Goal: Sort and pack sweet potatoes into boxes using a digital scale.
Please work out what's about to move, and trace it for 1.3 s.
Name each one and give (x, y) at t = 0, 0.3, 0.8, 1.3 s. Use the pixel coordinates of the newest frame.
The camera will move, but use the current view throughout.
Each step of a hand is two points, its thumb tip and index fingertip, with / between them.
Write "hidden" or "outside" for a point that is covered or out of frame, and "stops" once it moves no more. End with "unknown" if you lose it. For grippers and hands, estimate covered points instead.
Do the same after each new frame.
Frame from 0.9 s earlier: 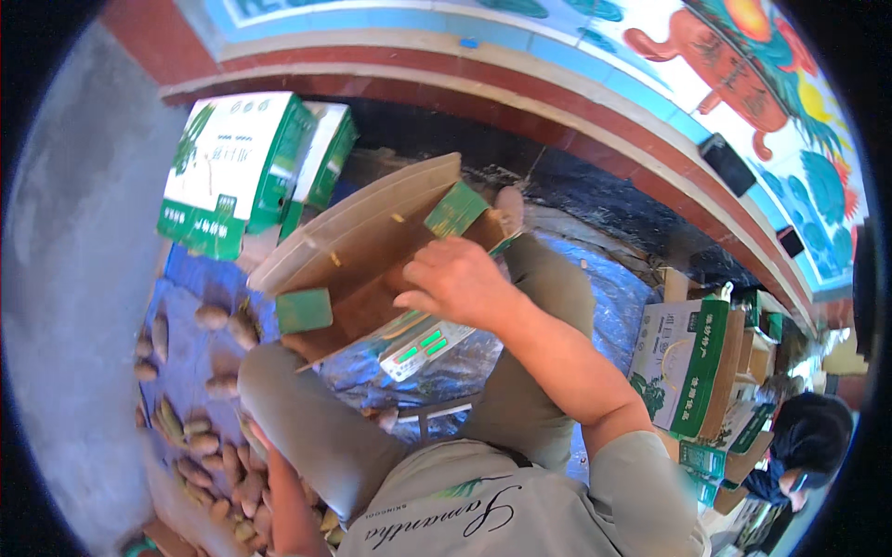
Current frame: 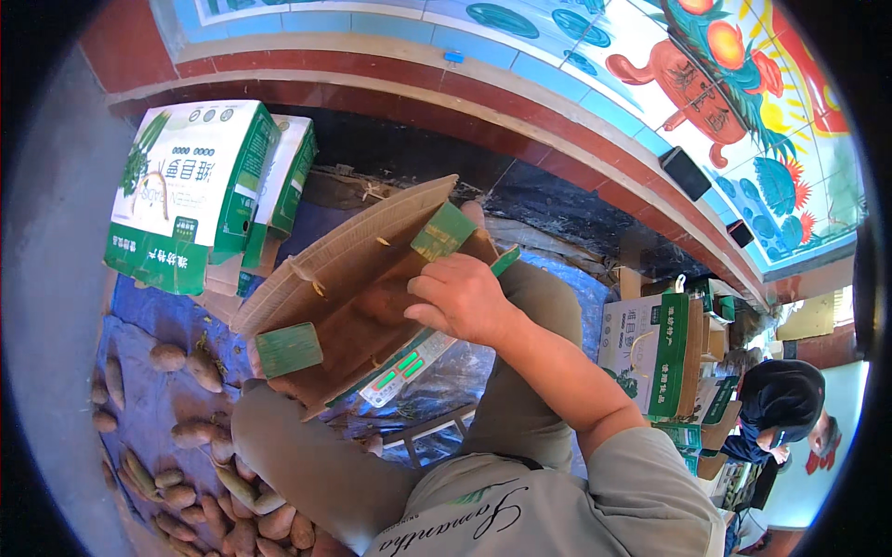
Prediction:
left hand: (311, 422)/(308, 415) (309, 431)/(305, 424) (251, 463)/(243, 455) (190, 486)/(166, 473)
right hand: (411, 315)/(430, 297) (405, 310)/(424, 293) (403, 323)/(424, 303) (412, 355)/(424, 319)

